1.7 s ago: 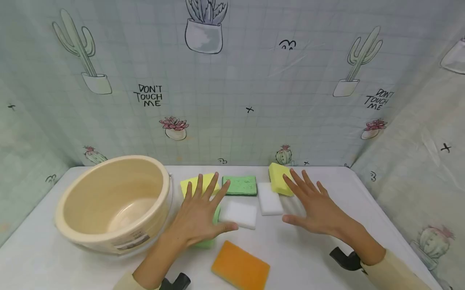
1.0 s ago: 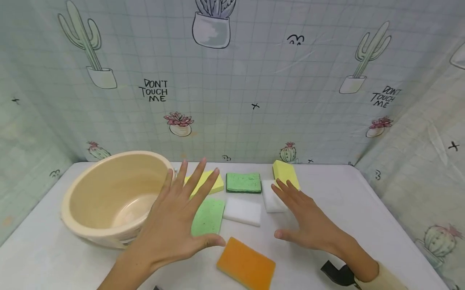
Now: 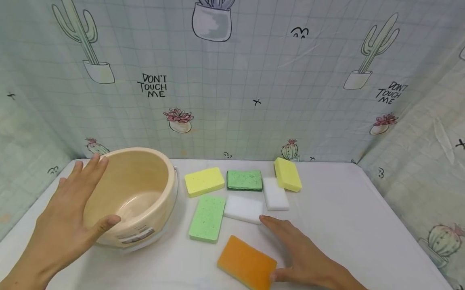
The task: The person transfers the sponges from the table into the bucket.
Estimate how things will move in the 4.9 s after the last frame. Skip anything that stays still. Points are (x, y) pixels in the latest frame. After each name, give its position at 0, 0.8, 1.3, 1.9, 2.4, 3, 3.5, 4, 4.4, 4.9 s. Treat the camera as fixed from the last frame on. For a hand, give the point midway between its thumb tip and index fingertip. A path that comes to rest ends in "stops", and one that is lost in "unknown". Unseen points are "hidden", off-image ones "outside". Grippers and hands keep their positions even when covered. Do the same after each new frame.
orange sponge: (247, 263) (247, 263) (247, 263) (250, 255) (253, 238) (239, 213) (214, 196) (180, 181) (149, 176) (116, 182)
left hand: (113, 189) (81, 181) (74, 188) stops
right hand: (264, 247) (255, 267) (256, 265) (262, 259) (266, 239) (255, 217) (231, 198) (200, 186) (170, 179) (138, 178)

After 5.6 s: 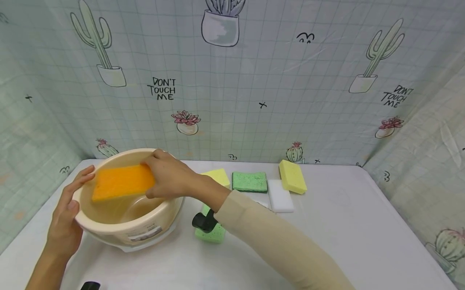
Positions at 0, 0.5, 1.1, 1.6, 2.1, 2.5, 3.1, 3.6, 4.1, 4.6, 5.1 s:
orange sponge: (125, 183) (127, 181) (144, 210) stops
right hand: (142, 179) (142, 175) (143, 172) (156, 164) (181, 170) (201, 185) (214, 207) (219, 214) (220, 216) (214, 220) (214, 223)

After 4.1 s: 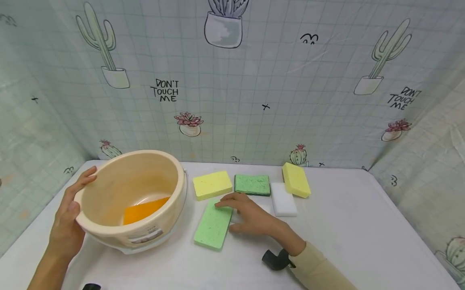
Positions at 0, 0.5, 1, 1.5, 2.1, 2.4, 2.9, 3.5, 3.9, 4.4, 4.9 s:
light green sponge: (214, 225) (210, 230) (206, 234) (206, 236) (207, 231) (211, 226) (213, 220) (197, 202) (170, 193) (135, 187) (122, 197)
right hand: (222, 219) (215, 222) (215, 225) (217, 230) (220, 226) (224, 221) (229, 213) (216, 195) (192, 186) (157, 183) (141, 190)

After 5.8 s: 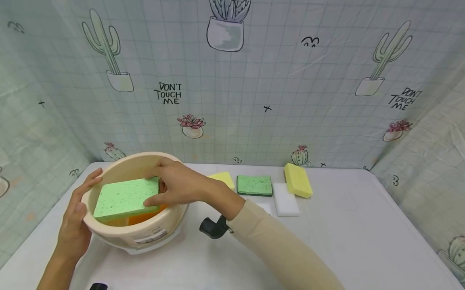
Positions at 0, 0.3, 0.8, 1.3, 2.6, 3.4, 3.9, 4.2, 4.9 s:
light green sponge: (127, 199) (127, 200) (143, 216) stops
yellow sponge: (223, 180) (223, 180) (223, 180) (223, 180) (223, 180) (215, 186) (213, 187) stops
right hand: (144, 192) (144, 189) (145, 187) (167, 180) (224, 181) (227, 182) (223, 188) (223, 189) (221, 185)

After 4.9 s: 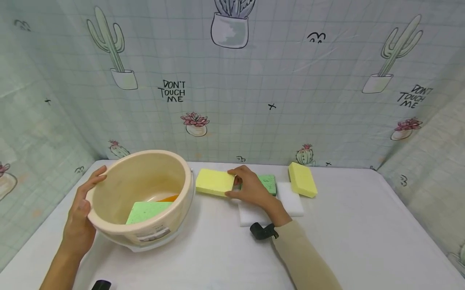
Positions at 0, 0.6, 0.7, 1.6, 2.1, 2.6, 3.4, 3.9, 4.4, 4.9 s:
yellow sponge: (216, 182) (215, 166) (215, 162) (166, 154) (143, 182) (136, 190) (130, 195) (131, 197) (143, 211) (143, 211)
right hand: (225, 184) (227, 171) (227, 167) (185, 161) (161, 183) (153, 189) (146, 195) (147, 190) (148, 184) (162, 177)

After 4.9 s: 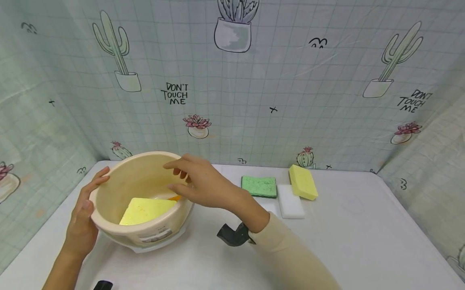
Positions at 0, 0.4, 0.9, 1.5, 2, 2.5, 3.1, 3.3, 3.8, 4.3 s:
white sponge: (268, 209) (268, 209) (268, 209) (268, 209) (264, 215) (262, 213) (259, 212) (256, 210) (251, 198) (230, 174)
right hand: (165, 179) (196, 172) (229, 179) (255, 203) (263, 214) (267, 216) (266, 215) (265, 214) (265, 201) (249, 183)

